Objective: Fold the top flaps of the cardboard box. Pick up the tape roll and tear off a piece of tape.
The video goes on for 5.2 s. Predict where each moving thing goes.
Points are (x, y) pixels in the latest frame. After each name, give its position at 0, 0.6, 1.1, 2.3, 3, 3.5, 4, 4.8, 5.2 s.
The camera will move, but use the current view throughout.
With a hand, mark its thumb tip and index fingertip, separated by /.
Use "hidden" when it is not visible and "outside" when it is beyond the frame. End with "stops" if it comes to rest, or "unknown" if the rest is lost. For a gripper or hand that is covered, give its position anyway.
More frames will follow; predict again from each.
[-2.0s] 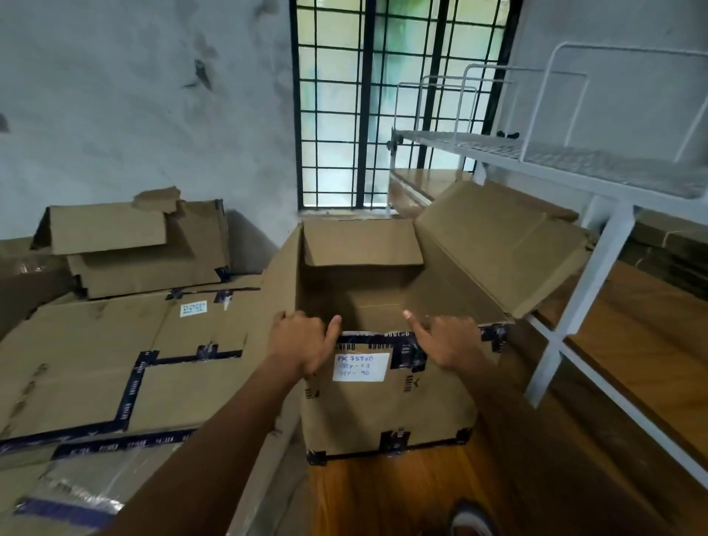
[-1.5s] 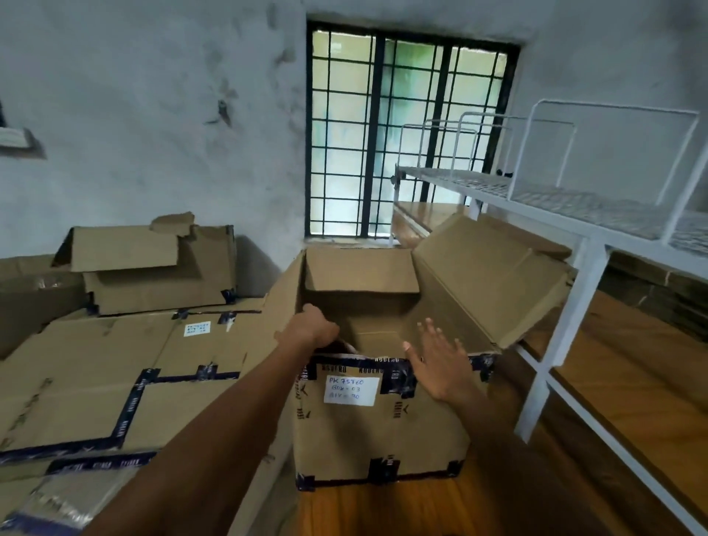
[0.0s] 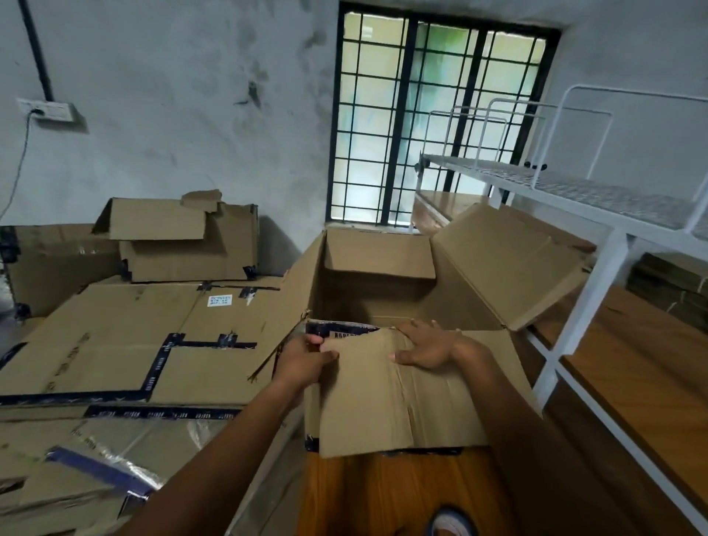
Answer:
left hand: (334, 353)/(325, 342) (350, 361)/(346, 351) (339, 388)/(317, 360) (372, 364)/(376, 312) (337, 355)/(335, 343) (327, 383)/(323, 373) (331, 391)/(330, 368) (346, 479)/(340, 434) outside/(361, 518)
right hand: (387, 355)/(393, 321) (404, 331)/(395, 323) (374, 389)/(381, 320) (383, 236)/(395, 230) (384, 239)/(394, 225) (402, 285)/(412, 241) (419, 338)/(432, 327) (435, 477)/(436, 463) outside/(457, 532)

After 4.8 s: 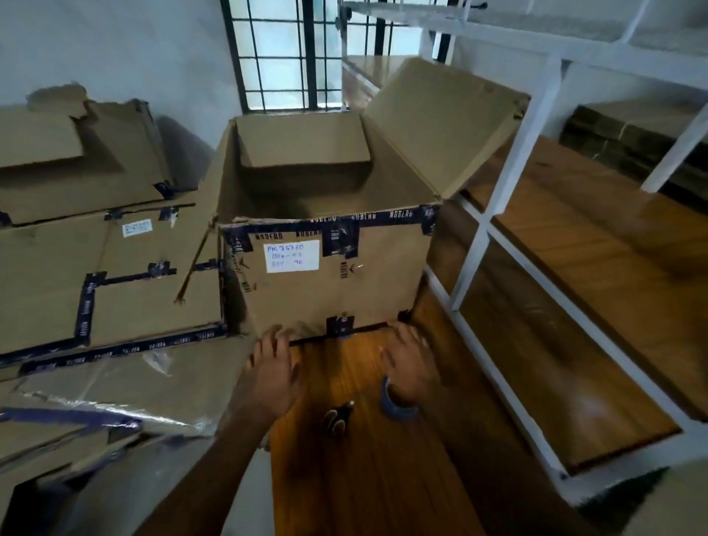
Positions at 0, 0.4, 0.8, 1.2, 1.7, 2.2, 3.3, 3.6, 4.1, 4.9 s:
blue tape roll: (397, 400) (397, 400) (405, 383) (415, 386) (412, 386) (404, 398) (401, 375) (392, 370) (387, 370) (365, 375)
left hand: (301, 368)/(289, 332) (337, 416)/(324, 393) (353, 418)/(358, 372) (385, 393)/(418, 369) (398, 377)/(409, 370) (377, 397)/(394, 388) (395, 360)/(393, 351) (384, 348)/(389, 341) (372, 342)/(381, 341) (359, 344)/(368, 349)
right hand: (383, 347)/(384, 336) (394, 422)/(406, 384) (397, 418)/(393, 390) (394, 422)/(391, 394) (385, 428)/(389, 395) (382, 422)/(389, 394) (406, 368)/(401, 368) (392, 351)/(398, 353) (397, 341)/(377, 348) (371, 351)/(364, 353)

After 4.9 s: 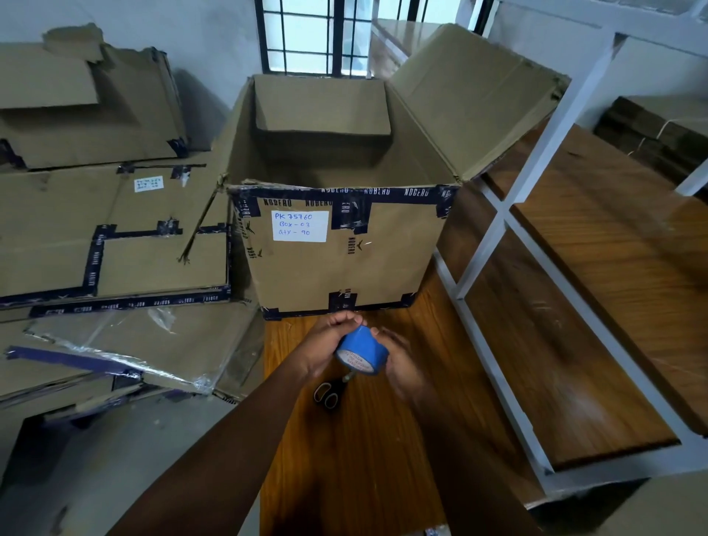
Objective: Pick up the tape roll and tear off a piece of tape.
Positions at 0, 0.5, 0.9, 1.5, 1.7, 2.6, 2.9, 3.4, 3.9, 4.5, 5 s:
blue tape roll: (361, 350) (356, 344) (352, 337) (355, 344) (362, 335) (357, 332) (355, 335) (347, 341) (359, 348) (373, 363) (384, 362)
left hand: (359, 321)/(367, 326) (347, 318)/(355, 313) (346, 311)/(353, 306) (346, 312)/(355, 310) (352, 318)/(352, 309) (351, 331)/(351, 321) (349, 331)/(348, 325) (347, 324)/(340, 329) (361, 332)/(367, 316) (364, 336)/(366, 335) (367, 337)/(373, 338)
right hand: (370, 329)/(363, 330) (365, 319)/(362, 328) (362, 326)/(358, 327) (367, 337)/(367, 330) (373, 330)/(373, 322) (363, 335)/(364, 322) (357, 345)/(360, 324) (351, 346)/(352, 326) (373, 319)/(365, 322) (397, 309)/(373, 333) (407, 301)/(388, 329)

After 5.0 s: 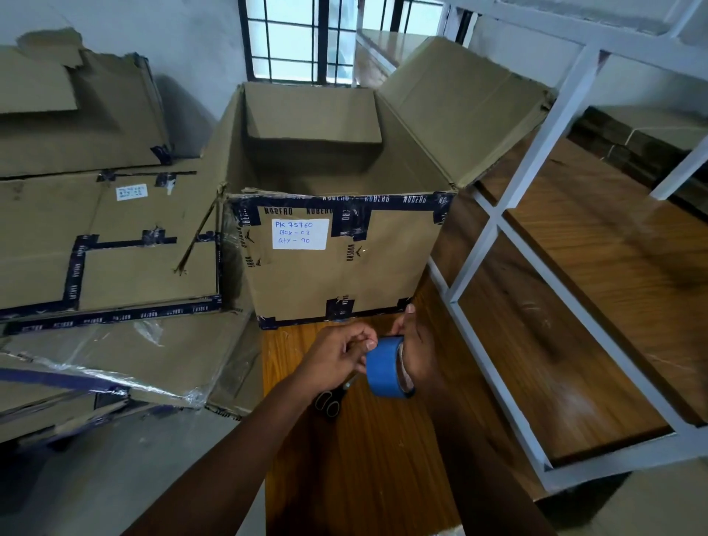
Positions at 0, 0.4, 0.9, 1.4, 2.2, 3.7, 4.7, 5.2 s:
blue tape roll: (388, 368) (391, 361) (389, 355) (383, 339) (380, 321) (380, 317) stops
left hand: (371, 343)/(377, 344) (371, 341)/(377, 339) (368, 335)/(374, 333) (360, 325)/(366, 319) (359, 304)/(366, 296) (358, 301)/(358, 305) (355, 296)/(357, 292) (348, 300)/(356, 299)
right hand: (409, 307)/(390, 335) (410, 300)/(393, 328) (405, 295)/(392, 320) (399, 277)/(386, 307) (397, 257)/(379, 286) (387, 253)/(378, 278) (391, 250)/(380, 269) (391, 253)/(378, 271)

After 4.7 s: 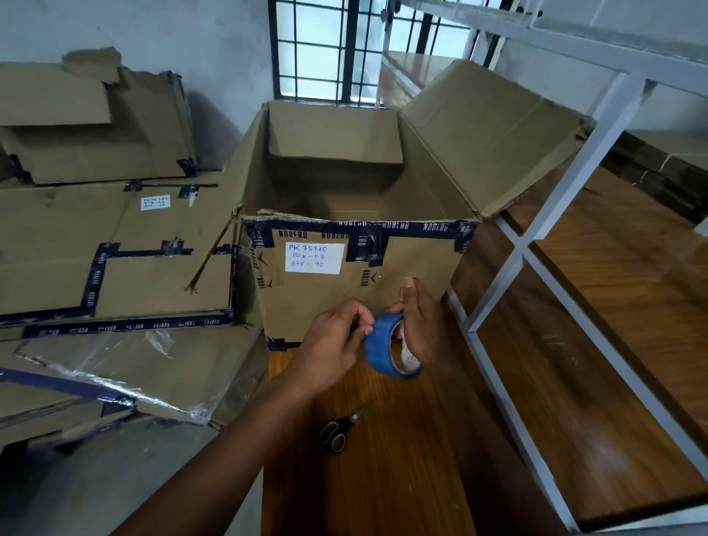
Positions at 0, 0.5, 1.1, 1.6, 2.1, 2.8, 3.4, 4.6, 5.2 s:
blue tape roll: (393, 346) (392, 347) (390, 356) (391, 356) (388, 359) (390, 358) (365, 359) (366, 364) (370, 373)
left hand: (368, 328)/(371, 324) (361, 331)/(369, 330) (371, 339)/(378, 320) (368, 334)/(380, 326) (364, 337)/(375, 328) (372, 327)/(374, 326) (369, 324)/(363, 323) (375, 288)/(370, 288) (380, 283)/(372, 283)
right hand: (409, 281)/(396, 300) (408, 283)/(394, 301) (405, 290)/(390, 317) (405, 291)/(389, 318) (401, 294)/(385, 322) (402, 306)/(382, 323) (357, 365)/(363, 331) (355, 358)/(359, 334) (361, 359)/(366, 340)

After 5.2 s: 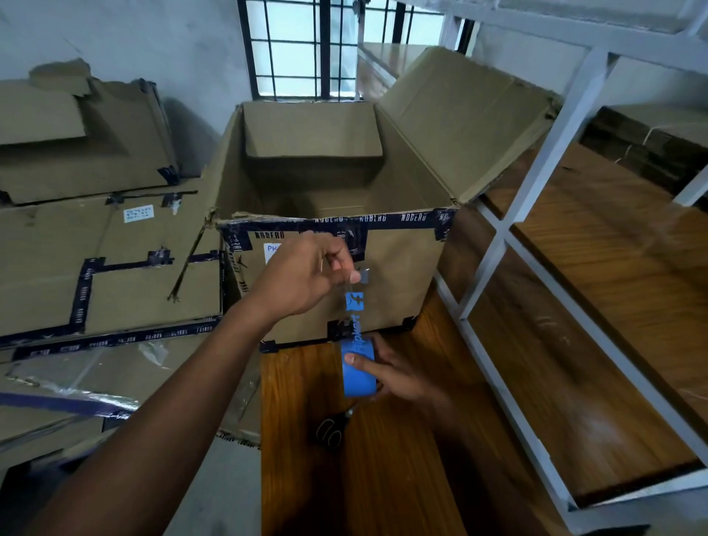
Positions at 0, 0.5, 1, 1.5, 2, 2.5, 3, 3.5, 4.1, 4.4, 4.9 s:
blue tape roll: (358, 368) (381, 405) (389, 409) (390, 409) (381, 387) (383, 387) (382, 386) (384, 387) stops
black-handled scissors: (334, 427) (334, 427) (334, 427) (334, 427) (334, 427) (335, 420) (341, 427) (313, 375) (356, 359) stops
short piece of blue tape: (355, 300) (377, 361) (395, 375) (395, 371) (393, 356) (393, 351) (394, 349) (398, 348) (398, 351) (398, 351) (401, 345)
left hand: (358, 277)/(349, 278) (378, 342)/(371, 341) (396, 366)/(396, 363) (396, 353)/(398, 353) (344, 324)/(350, 316) (337, 436)/(331, 427) (325, 435)/(326, 423) (303, 380)/(296, 371) (339, 363)/(346, 343) (342, 357)/(346, 346) (337, 356)/(342, 343)
right hand: (347, 356)/(353, 336) (375, 412)/(381, 382) (380, 408)/(389, 368) (394, 360)/(392, 361) (395, 348)/(392, 344) (394, 339)/(393, 336) (392, 337)/(392, 336) (397, 336)/(397, 335) (399, 337)/(399, 338) (398, 336)/(397, 336) (404, 329)/(401, 332)

